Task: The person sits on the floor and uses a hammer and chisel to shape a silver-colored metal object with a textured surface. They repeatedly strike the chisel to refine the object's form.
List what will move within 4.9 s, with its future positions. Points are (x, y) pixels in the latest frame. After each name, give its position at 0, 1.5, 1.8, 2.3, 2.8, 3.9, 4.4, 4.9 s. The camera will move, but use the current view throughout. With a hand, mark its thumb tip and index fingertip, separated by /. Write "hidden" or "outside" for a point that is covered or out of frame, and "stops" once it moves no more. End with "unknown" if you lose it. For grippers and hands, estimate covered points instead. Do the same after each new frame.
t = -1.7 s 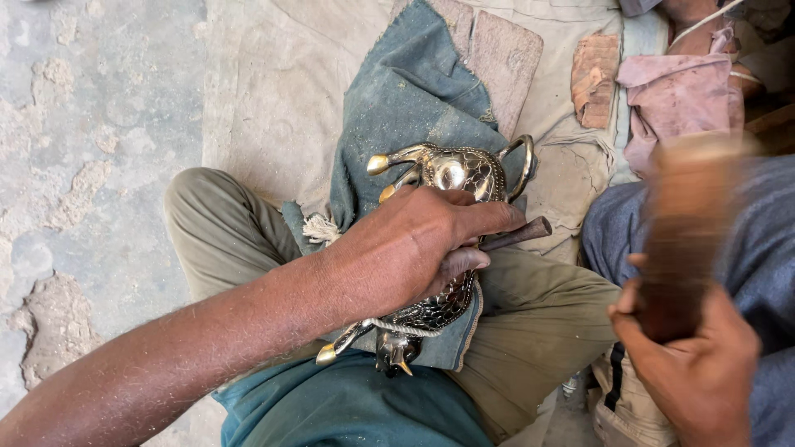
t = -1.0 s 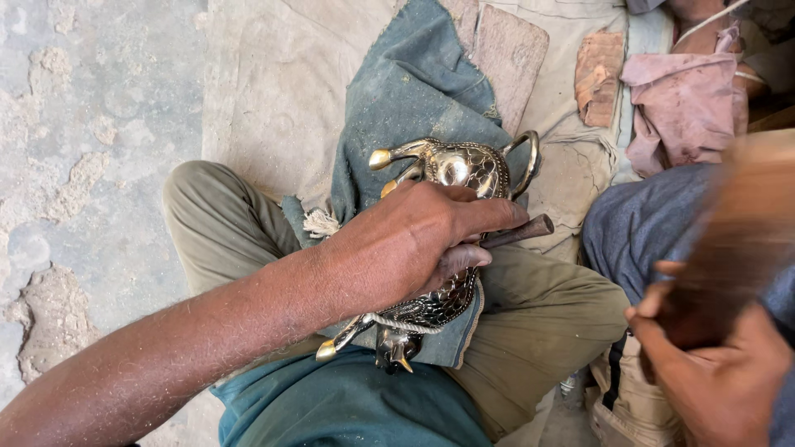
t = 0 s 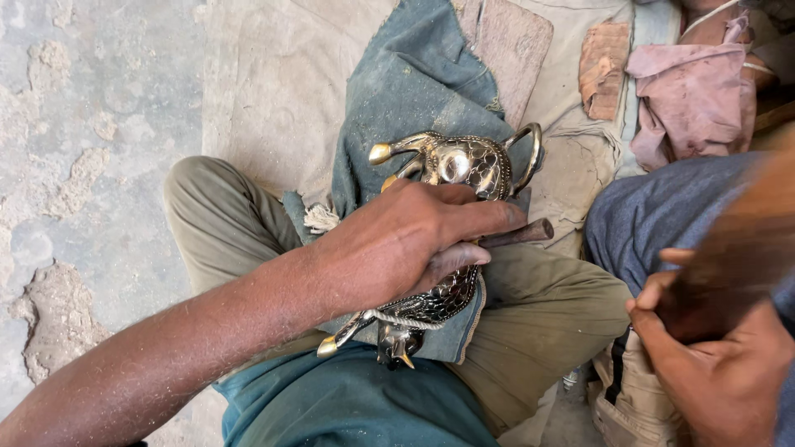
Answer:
wooden mallet stick: (735, 255) (620, 260) (677, 254) (660, 262) (639, 269) (641, 277) (648, 270) (621, 298)
dark steel chisel: (512, 236) (499, 233) (503, 235) (502, 241) (502, 237) (495, 247) (519, 239) (517, 260)
left hand: (490, 260)/(522, 214) (482, 262)/(507, 215) (483, 266)/(509, 220) (481, 270)/(511, 223) (481, 264)/(512, 217) (483, 267)/(507, 229) (492, 271)/(528, 228) (494, 287)/(541, 248)
right hand: (636, 310)/(657, 272) (656, 312)/(678, 269) (646, 314)/(670, 274) (644, 323)/(659, 280) (646, 317)/(664, 290) (652, 332)/(680, 312) (600, 333)/(620, 302) (555, 340)/(579, 306)

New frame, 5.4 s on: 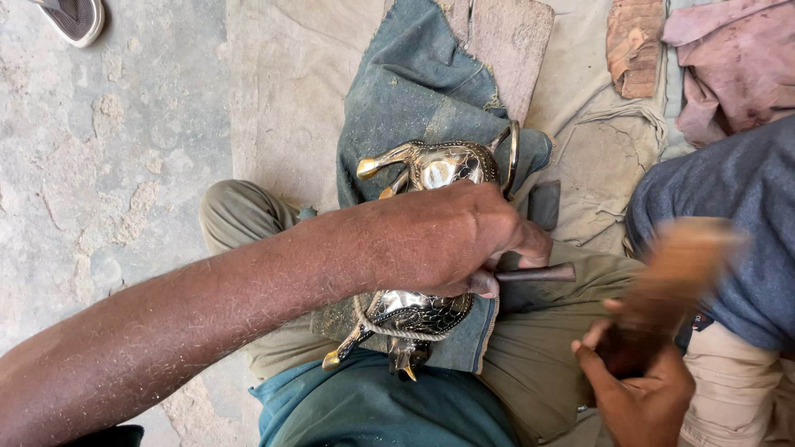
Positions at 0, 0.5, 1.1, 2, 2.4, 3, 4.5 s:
wooden mallet stick: (661, 302) (634, 303) (676, 307) (632, 303) (627, 311) (696, 310) (688, 313)
dark steel chisel: (528, 274) (532, 270) (533, 273) (534, 275) (535, 277) (535, 274) (533, 258)
left hand: (496, 302)/(545, 267) (505, 305)/(555, 265) (505, 303)/(561, 260) (500, 305)/(552, 271) (497, 303)/(559, 263) (517, 305)/(581, 263) (510, 284)/(562, 241)
right hand: (585, 344)/(611, 310) (602, 349)/(627, 308) (600, 351)/(617, 319) (602, 349)/(622, 324) (601, 344)/(621, 322) (608, 349)/(629, 313) (598, 358)/(623, 328)

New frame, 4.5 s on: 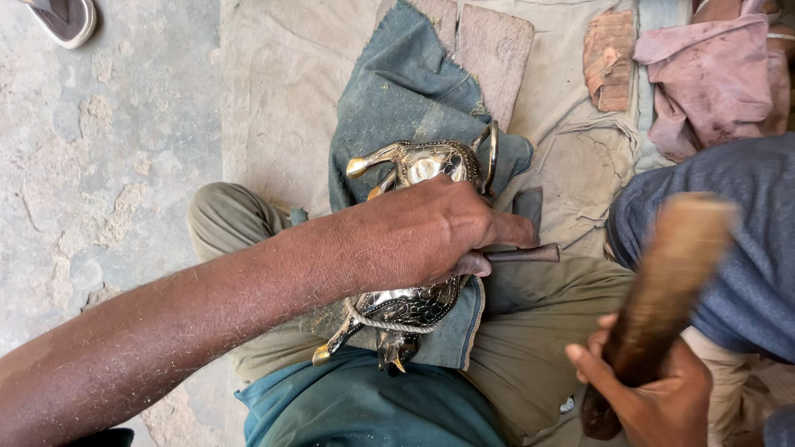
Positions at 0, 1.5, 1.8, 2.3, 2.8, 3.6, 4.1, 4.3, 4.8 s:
wooden mallet stick: (658, 310) (695, 348) (696, 350) (674, 341) (659, 327) (709, 314) (613, 282) (615, 297) (609, 294)
dark steel chisel: (514, 255) (521, 259) (516, 252) (514, 258) (534, 219) (511, 235) (510, 241) (513, 241) (515, 246)
left hand: (493, 279)/(541, 238) (481, 281)/(532, 251) (493, 280)/(545, 243) (483, 279)/(536, 242) (511, 251)/(542, 210) (485, 257)/(526, 215) (482, 263)/(532, 216) (491, 266)/(548, 222) (478, 271)/(533, 230)
right hand: (578, 356)/(600, 326) (580, 375)/(608, 352) (589, 387)/(620, 342) (572, 382)/(583, 354) (565, 368)/(583, 345) (611, 327)/(646, 313) (604, 341)/(627, 309) (602, 345)/(629, 307) (604, 343)/(630, 321)

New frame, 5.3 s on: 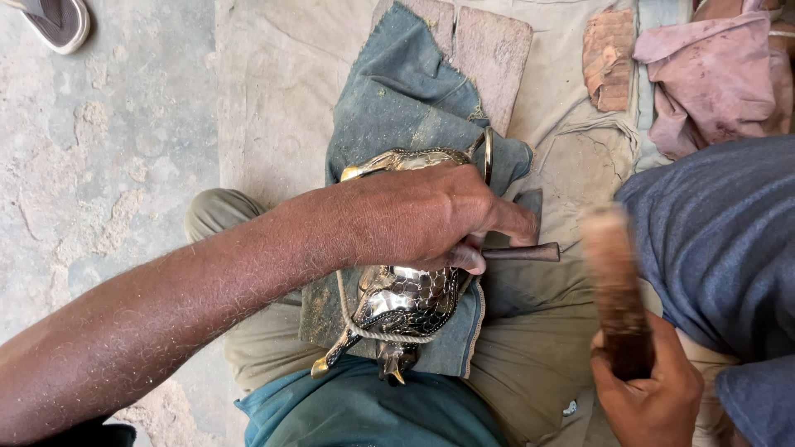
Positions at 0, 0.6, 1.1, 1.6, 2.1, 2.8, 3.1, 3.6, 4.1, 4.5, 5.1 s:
wooden mallet stick: (616, 294) (692, 307) (532, 306) (476, 378) (476, 378) (521, 293) (703, 242) (601, 312) (717, 243) (642, 244) (675, 165)
dark steel chisel: (515, 253) (518, 253) (406, 172) (324, 244) (325, 235) (478, 227) (490, 232) (427, 217) (415, 220) (410, 233) (429, 225)
left hand: (482, 278)/(531, 240) (482, 277)/(536, 238) (391, 221)/(414, 165) (334, 279)/(328, 247) (342, 268)/(336, 241) (463, 267)/(485, 220) (463, 273)/(487, 225) (426, 252)/(436, 199) (431, 257)/(426, 204) stops
right hand: (599, 350)/(621, 322) (595, 349)/(625, 326) (523, 357)/(537, 316) (497, 388)/(494, 366) (509, 387)/(504, 362) (508, 291)/(530, 262) (632, 331)/(683, 253) (585, 355)/(600, 313) (727, 325)/(761, 235) (769, 293)/(759, 198) (720, 290)/(730, 194)

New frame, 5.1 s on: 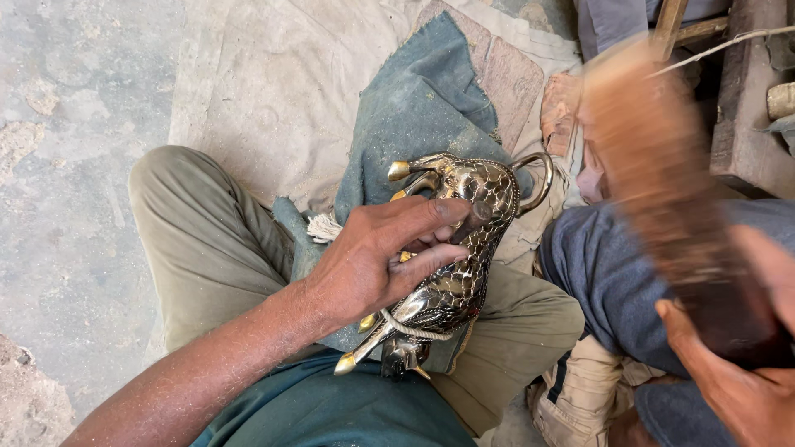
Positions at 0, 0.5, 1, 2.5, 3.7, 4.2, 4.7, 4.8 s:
wooden mallet stick: (677, 211) (757, 216) (749, 207) (563, 298) (697, 240) (657, 261) stops
dark steel chisel: (465, 227) (468, 231) (473, 234) (458, 211) (510, 221) (513, 227) stops
left hand: (462, 260)/(468, 210) (462, 263)/(472, 215) (465, 265)/(479, 211) (452, 246)/(465, 195) (486, 252)/(517, 199) (490, 256)/(528, 204) stops
right hand: (656, 305)/(675, 237) (658, 311)/(673, 243) (660, 319)/(674, 253) (584, 363)/(603, 301) (620, 323)/(651, 293) (625, 329)/(651, 274) (616, 327)/(638, 283) (618, 329)/(638, 284)

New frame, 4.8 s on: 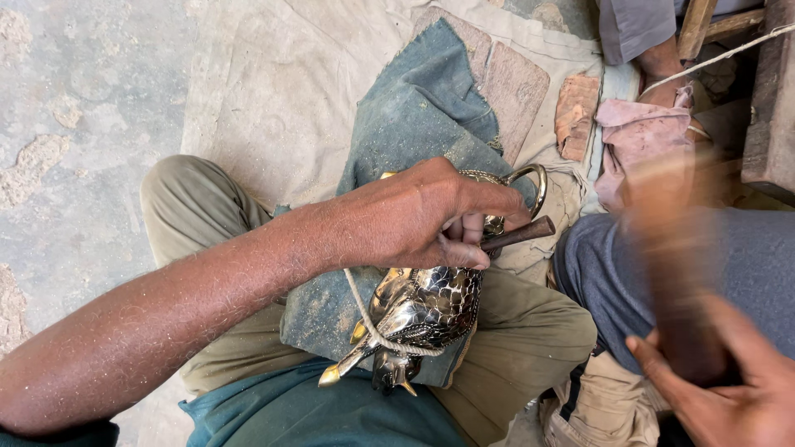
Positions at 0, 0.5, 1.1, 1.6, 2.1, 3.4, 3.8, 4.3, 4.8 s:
wooden mallet stick: (677, 271) (633, 285) (735, 275) (739, 256) (661, 279) (664, 268) (755, 289) (693, 272) (718, 306)
dark steel chisel: (515, 235) (515, 236) (516, 236) (512, 234) (507, 242) (518, 229) (521, 232) (517, 238) (495, 250)
left hand: (487, 269)/(533, 214) (490, 266)/(530, 217) (485, 265)/(524, 219) (484, 266)/(522, 212) (483, 271)/(523, 221) (492, 263)/(530, 204) (493, 263)/(536, 213) (495, 260)/(529, 212) (476, 276)/(512, 237)
right hand: (635, 345)/(658, 297) (637, 354)/(655, 301) (644, 338)/(674, 306) (657, 333)/(692, 308) (646, 342)/(678, 288) (649, 347)/(679, 291) (686, 322)/(728, 278) (641, 351)/(673, 315) (624, 374)/(660, 337)

